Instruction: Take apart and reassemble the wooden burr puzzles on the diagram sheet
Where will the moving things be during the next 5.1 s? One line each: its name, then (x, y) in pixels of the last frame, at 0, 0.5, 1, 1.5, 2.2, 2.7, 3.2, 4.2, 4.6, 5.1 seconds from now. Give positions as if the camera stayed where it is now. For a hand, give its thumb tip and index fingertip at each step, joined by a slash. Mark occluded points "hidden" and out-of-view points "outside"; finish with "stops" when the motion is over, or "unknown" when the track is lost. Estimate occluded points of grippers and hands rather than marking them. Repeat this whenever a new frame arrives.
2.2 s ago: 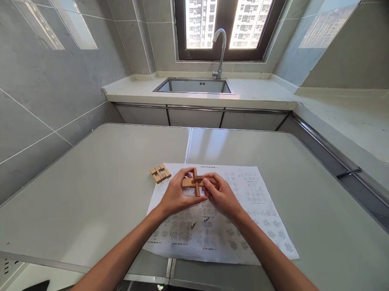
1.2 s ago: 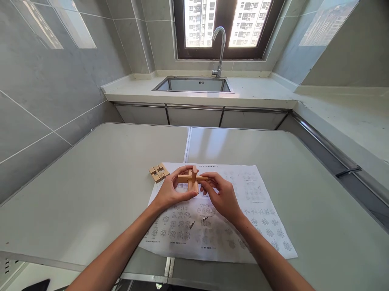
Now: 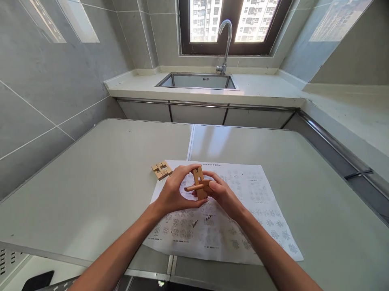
flat wooden slat with side notch: (207, 187) (209, 176) (201, 186) stops
flat wooden slat with side notch: (200, 184) (189, 170) (191, 172) (195, 175) (192, 175) (195, 185) (197, 188) stops
flat wooden slat with oval slot: (195, 188) (189, 172) (191, 173) (195, 177) (194, 180) (203, 186) (204, 191) stops
left hand: (205, 197)/(201, 167) (197, 184)/(187, 157) (197, 181)/(191, 161) (201, 183)/(196, 165) (198, 181)/(198, 170) (196, 190)/(202, 190) (196, 190)/(199, 192) (195, 190)/(194, 195) stops
right hand: (209, 180)/(200, 173) (202, 184)/(211, 167) (200, 188)/(201, 175) (205, 180)/(203, 184) (206, 182)/(207, 190) (213, 174)/(212, 185) (214, 177)/(214, 187) stops

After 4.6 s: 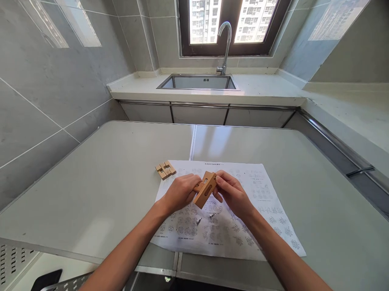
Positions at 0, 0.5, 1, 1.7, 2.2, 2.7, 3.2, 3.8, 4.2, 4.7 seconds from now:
flat wooden slat with side notch: (204, 185) (204, 185) (204, 185) (204, 185) (204, 185) (207, 185) (191, 173) (177, 162) stops
flat wooden slat with side notch: (199, 187) (199, 187) (200, 182) (197, 173) (198, 174) (204, 186) (187, 176) (172, 167) stops
flat wooden slat with oval slot: (206, 190) (207, 191) (218, 190) (218, 187) (213, 187) (211, 184) (197, 172) (182, 159) stops
left hand: (199, 188)/(196, 193) (197, 187)/(197, 193) (194, 183)/(194, 190) (196, 177)/(190, 179) (198, 181)/(191, 184) (218, 198)/(216, 176) (203, 167)/(201, 159) (158, 152)/(155, 150) (146, 158)/(146, 159) (155, 160)/(157, 164)
right hand: (217, 178)/(215, 186) (216, 177)/(216, 187) (223, 171)/(221, 183) (221, 171)/(220, 177) (219, 173)/(217, 176) (218, 174)/(215, 174) (217, 176)/(213, 173) (217, 178)/(213, 177) stops

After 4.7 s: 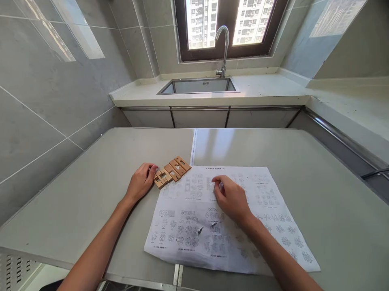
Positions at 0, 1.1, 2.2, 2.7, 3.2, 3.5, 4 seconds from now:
thick notched wooden block: (159, 180) (159, 180) (159, 180) (158, 180) (160, 179) (157, 186) (215, 230)
thick notched wooden block: (162, 178) (162, 178) (162, 178) (163, 178) (163, 177) (162, 183) (226, 231)
thick notched wooden block: (167, 175) (167, 175) (167, 175) (167, 175) (167, 175) (167, 180) (230, 227)
left hand: (155, 166)/(158, 169) (158, 168)/(160, 172) (158, 168)/(159, 173) (172, 180)/(163, 169) (173, 180)/(163, 170) (175, 186)/(161, 173) (233, 247)/(225, 210)
right hand: (218, 185)/(214, 185) (218, 185)/(214, 186) (218, 185)/(214, 186) (217, 185)/(214, 186) (218, 185)/(214, 186) (219, 185)/(214, 184) (240, 204)/(233, 202)

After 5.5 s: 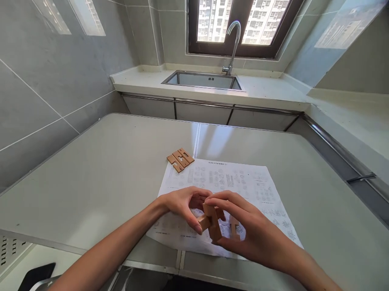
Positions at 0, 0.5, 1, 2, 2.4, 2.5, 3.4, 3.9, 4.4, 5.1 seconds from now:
thick notched wooden block: (205, 221) (200, 217) (208, 193) (237, 185) stops
thick notched wooden block: (212, 221) (207, 221) (226, 196) (228, 209) (262, 216) (262, 218) (215, 176) (217, 179) (233, 169) (221, 170)
thick notched wooden block: (234, 229) (234, 229) (234, 229) (234, 229) (234, 229) (233, 228) (200, 173) (205, 178) (203, 166) (205, 172)
left hand: (196, 243)/(219, 213) (195, 238)/(216, 215) (202, 209)/(216, 188) (228, 229)/(232, 199) (241, 255)/(247, 214) (239, 250)/(245, 217) (210, 185)/(205, 164) (204, 172)/(207, 179) (200, 165)/(206, 170) (213, 180)/(214, 169)
right hand: (221, 232)/(204, 208) (216, 228)/(198, 207) (224, 211)/(225, 180) (220, 209)/(217, 214) (257, 213)/(249, 218) (259, 216)/(250, 222) (217, 172)/(210, 185) (209, 187)/(209, 190) (222, 177)/(217, 175) (222, 176)/(219, 169)

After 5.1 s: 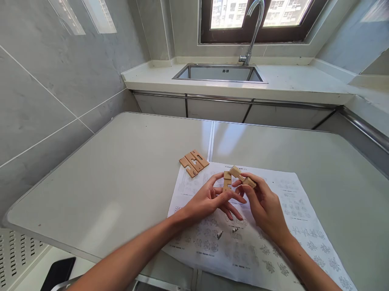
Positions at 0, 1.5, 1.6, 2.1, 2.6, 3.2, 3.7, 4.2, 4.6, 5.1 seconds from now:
thick notched wooden block: (243, 177) (233, 190) (232, 190) (231, 191) (232, 193) (233, 198) (234, 197) (230, 189) (229, 188) (228, 186)
thick notched wooden block: (227, 183) (232, 193) (232, 193) (234, 198) (232, 206) (234, 209) (236, 205) (231, 196) (230, 194) (229, 193)
left hand: (237, 192)/(234, 176) (246, 209)/(237, 181) (246, 210)/(238, 181) (248, 217)/(240, 185) (234, 195)/(239, 192) (235, 198)/(239, 193) (251, 232)/(240, 189) (247, 214)/(235, 185) (246, 210)/(232, 184) (245, 209)/(232, 182)
right hand: (245, 185)/(240, 176) (239, 189)/(240, 192) (239, 188)/(240, 192) (239, 187)/(242, 196) (235, 191)/(235, 199) (237, 190)/(237, 203) (239, 187)/(238, 199) (245, 186)/(245, 186) (245, 183)/(246, 189) (252, 178)/(252, 184)

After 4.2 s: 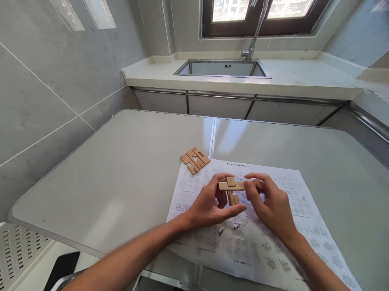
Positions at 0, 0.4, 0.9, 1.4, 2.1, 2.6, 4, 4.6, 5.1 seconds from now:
thick notched wooden block: hidden hidden hidden hidden hidden (252, 196) (241, 194) (250, 187) (240, 175)
left hand: (249, 210)/(236, 182) (247, 206)/(233, 180) (247, 205)/(233, 179) stops
right hand: (247, 182)/(246, 182) (247, 179)/(248, 186) (254, 175)/(253, 181) (240, 182)/(237, 183) (241, 184)/(240, 185) (252, 182)/(250, 180) (237, 190)/(233, 187) (243, 180)/(238, 178) (241, 179)/(239, 170)

